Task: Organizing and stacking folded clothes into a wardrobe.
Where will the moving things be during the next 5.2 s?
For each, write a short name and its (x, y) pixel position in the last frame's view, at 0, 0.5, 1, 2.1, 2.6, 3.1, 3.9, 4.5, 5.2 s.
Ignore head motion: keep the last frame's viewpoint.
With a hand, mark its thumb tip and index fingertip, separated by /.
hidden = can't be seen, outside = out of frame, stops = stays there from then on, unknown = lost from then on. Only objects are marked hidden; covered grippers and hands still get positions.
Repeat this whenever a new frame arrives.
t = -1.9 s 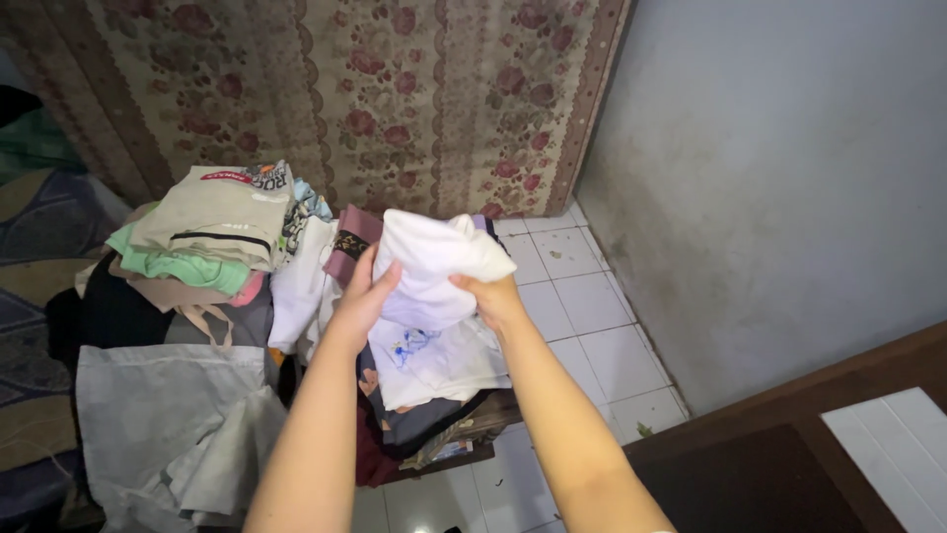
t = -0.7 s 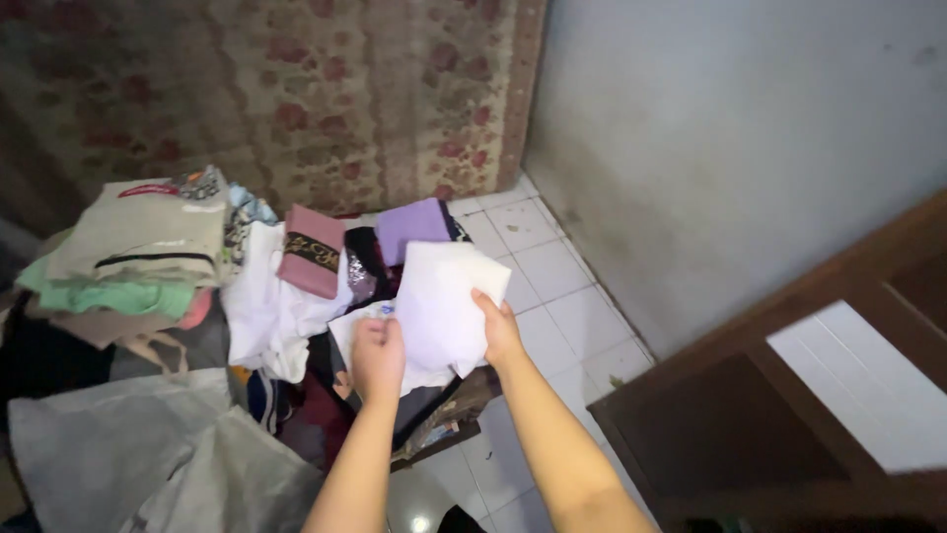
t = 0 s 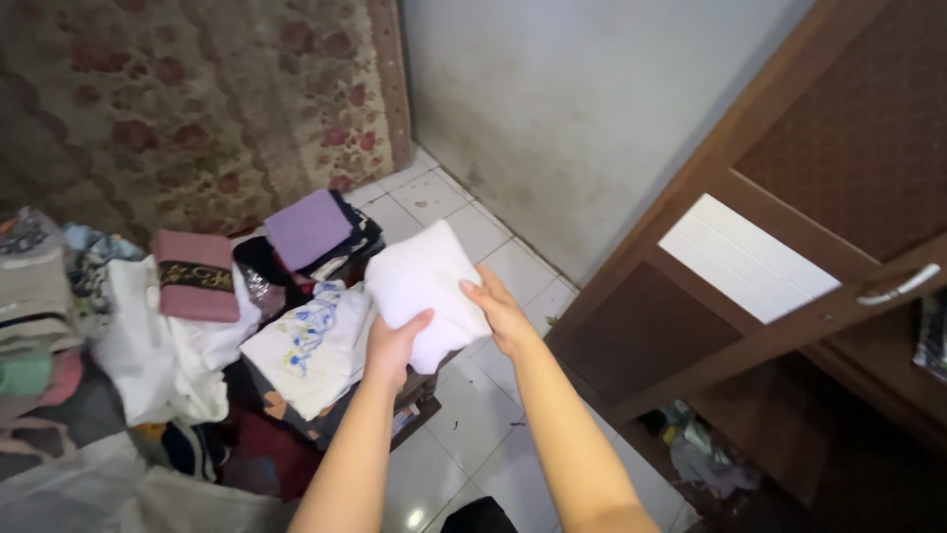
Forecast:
plain white folded garment: (428, 293) (590, 303) (785, 341) outside outside outside outside outside outside
left hand: (430, 314)/(421, 297) (548, 281)/(561, 285) (755, 302)/(757, 316) outside outside outside outside outside outside
right hand: (464, 284)/(473, 267) (639, 284)/(603, 289) (858, 337)/(801, 336) outside outside outside outside outside outside

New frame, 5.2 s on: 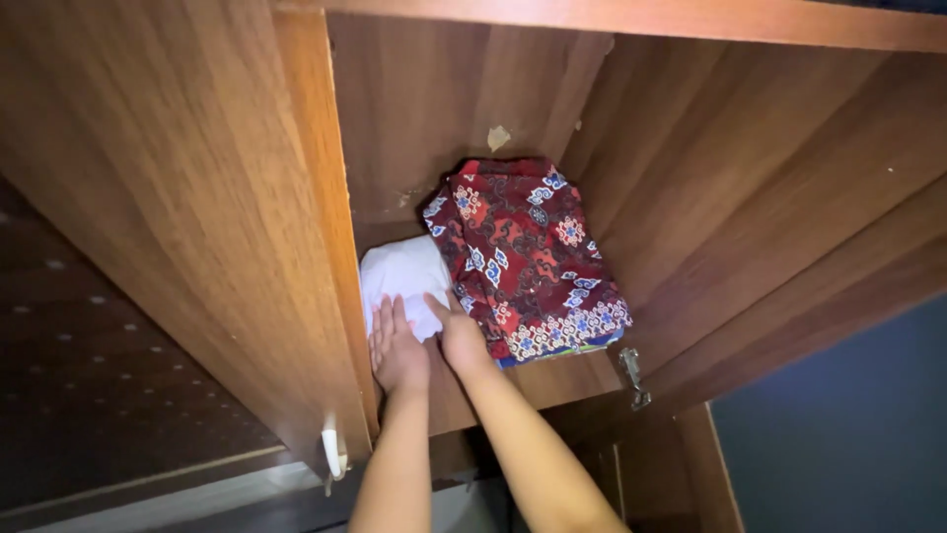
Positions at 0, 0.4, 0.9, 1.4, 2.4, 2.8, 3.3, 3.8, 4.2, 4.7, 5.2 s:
plain white folded garment: (405, 284) (392, 281) (386, 263) (387, 256) (404, 222) stops
left hand: (409, 322)/(396, 297) (390, 315)/(381, 310) (385, 322)/(375, 291) (395, 316)/(378, 295) (273, 513)/(284, 461) outside unknown
right hand: (449, 325)/(427, 294) (424, 303)/(433, 291) (426, 290)/(429, 276) (425, 306)/(424, 281) (357, 429)/(348, 401) outside unknown

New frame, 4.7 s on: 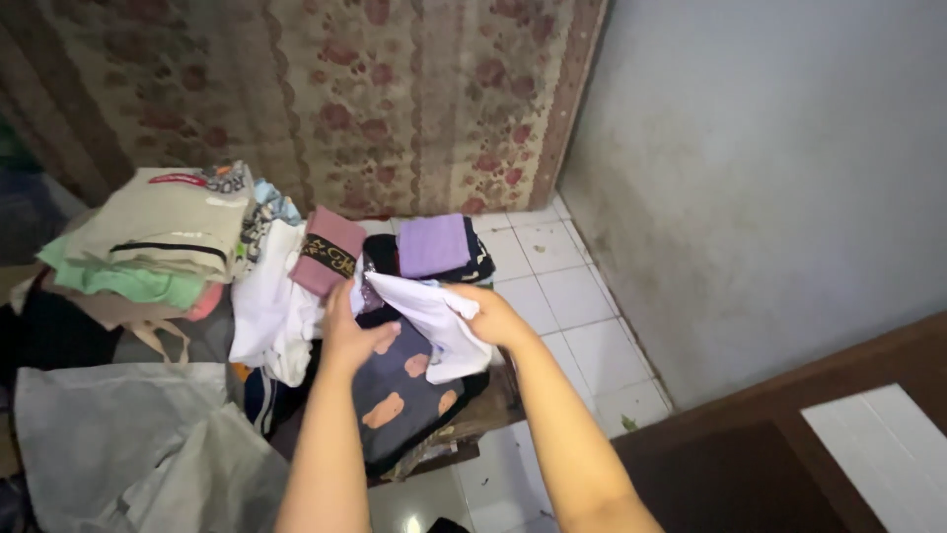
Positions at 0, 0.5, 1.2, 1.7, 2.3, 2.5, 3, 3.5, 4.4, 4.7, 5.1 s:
white garment with blue floral print: (436, 320) (430, 296) (405, 327) (413, 323) (425, 310) (454, 314) (558, 348) (769, 465) outside outside outside
left hand: (397, 329)/(354, 282) (388, 275)/(381, 256) (373, 299)/(350, 298) (374, 304)/(360, 316) (415, 299)/(379, 265) (438, 287)/(419, 267) (573, 328)/(562, 304) (842, 446)/(826, 419) outside outside outside
right hand: (449, 310)/(438, 295) (454, 265)/(443, 248) (437, 313)/(453, 318) (425, 313)/(404, 337) (437, 300)/(436, 277) (476, 300)/(458, 283) (607, 356)/(611, 332) outside/(928, 482) outside outside outside

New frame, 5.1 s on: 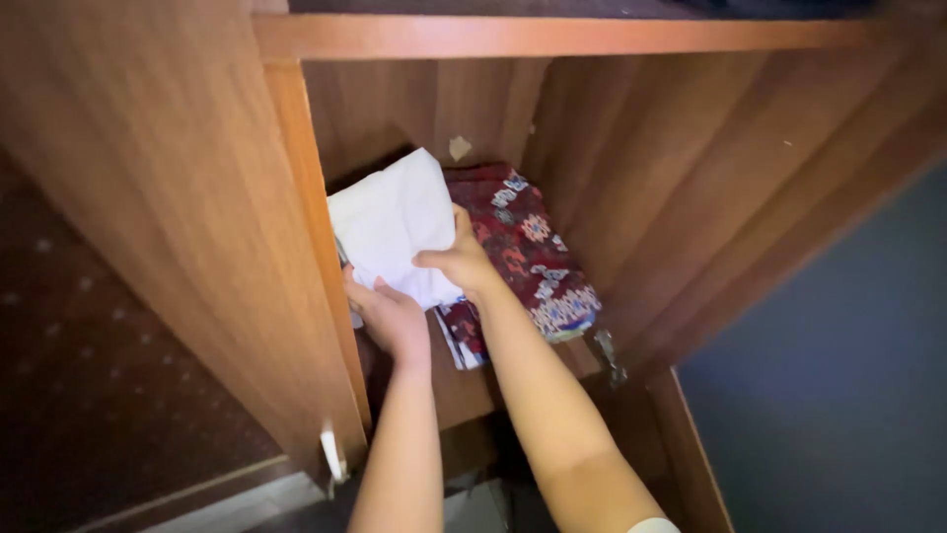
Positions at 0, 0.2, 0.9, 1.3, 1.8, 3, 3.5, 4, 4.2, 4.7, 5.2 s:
white garment with blue floral print: (395, 232) (383, 223) (382, 249) (389, 265) (389, 244) (419, 181) stops
left hand: (381, 281)/(350, 266) (385, 253)/(353, 235) (389, 240)/(361, 226) (362, 247)/(351, 229) (379, 235)/(370, 220) (366, 328)/(365, 301) outside unknown
right hand: (418, 261)/(439, 209) (395, 234)/(408, 206) (412, 239)/(408, 218) (415, 239)/(413, 217) (435, 215)/(432, 197) (429, 290)/(416, 275) outside outside outside outside outside

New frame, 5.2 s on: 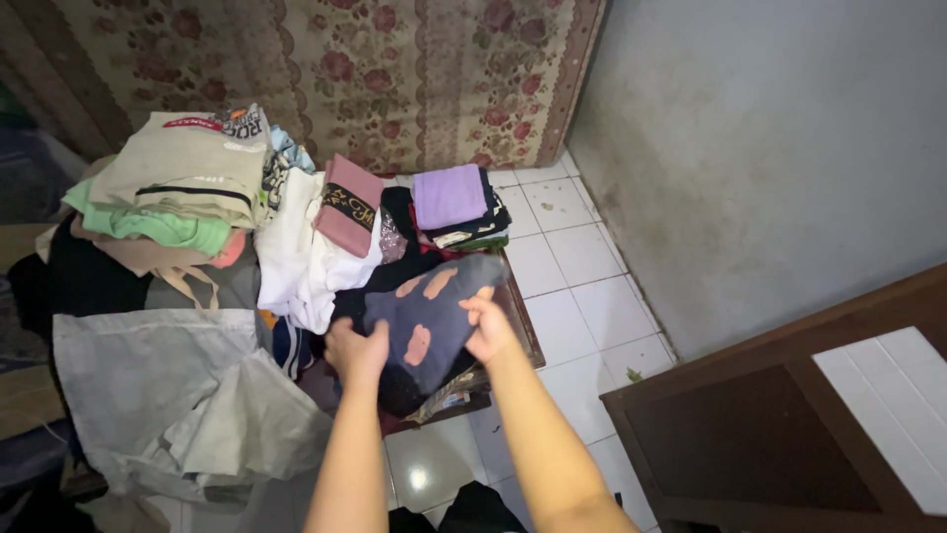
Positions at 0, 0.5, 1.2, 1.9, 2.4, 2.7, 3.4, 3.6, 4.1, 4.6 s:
gray garment with peach bear print: (431, 318) (513, 315) (814, 452) outside outside outside outside outside outside outside
left hand: (380, 323)/(344, 319) (448, 307)/(467, 307) (741, 436)/(747, 393) outside outside outside outside outside outside outside
right hand: (466, 304)/(483, 302) (569, 285)/(553, 249) (920, 475)/(905, 405) outside outside outside outside outside outside outside

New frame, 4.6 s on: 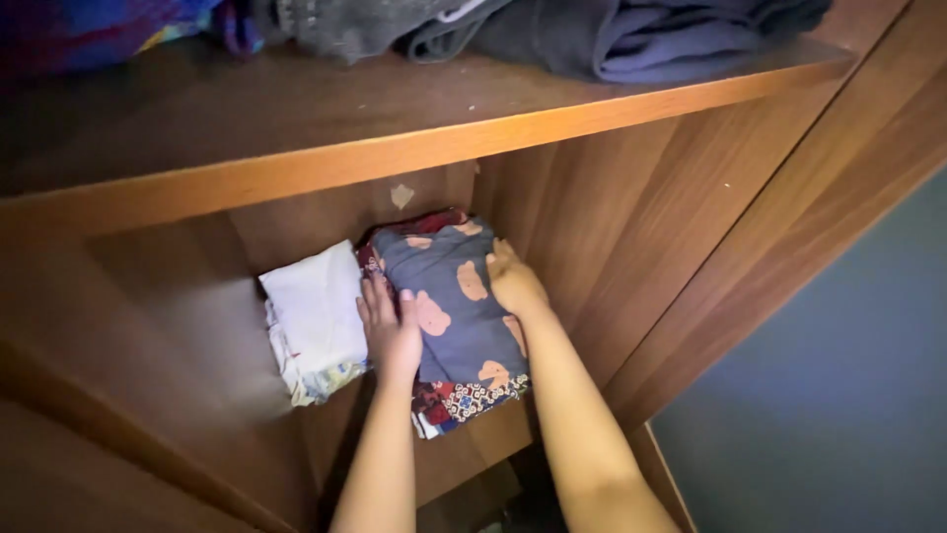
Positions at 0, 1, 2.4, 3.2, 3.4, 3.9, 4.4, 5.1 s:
gray garment with peach bear print: (451, 302) (492, 213) hidden hidden hidden hidden hidden hidden
left hand: (408, 294)/(375, 273) (376, 330)/(391, 299) unknown
right hand: (492, 254)/(499, 239) (508, 285)/(487, 275) outside unknown

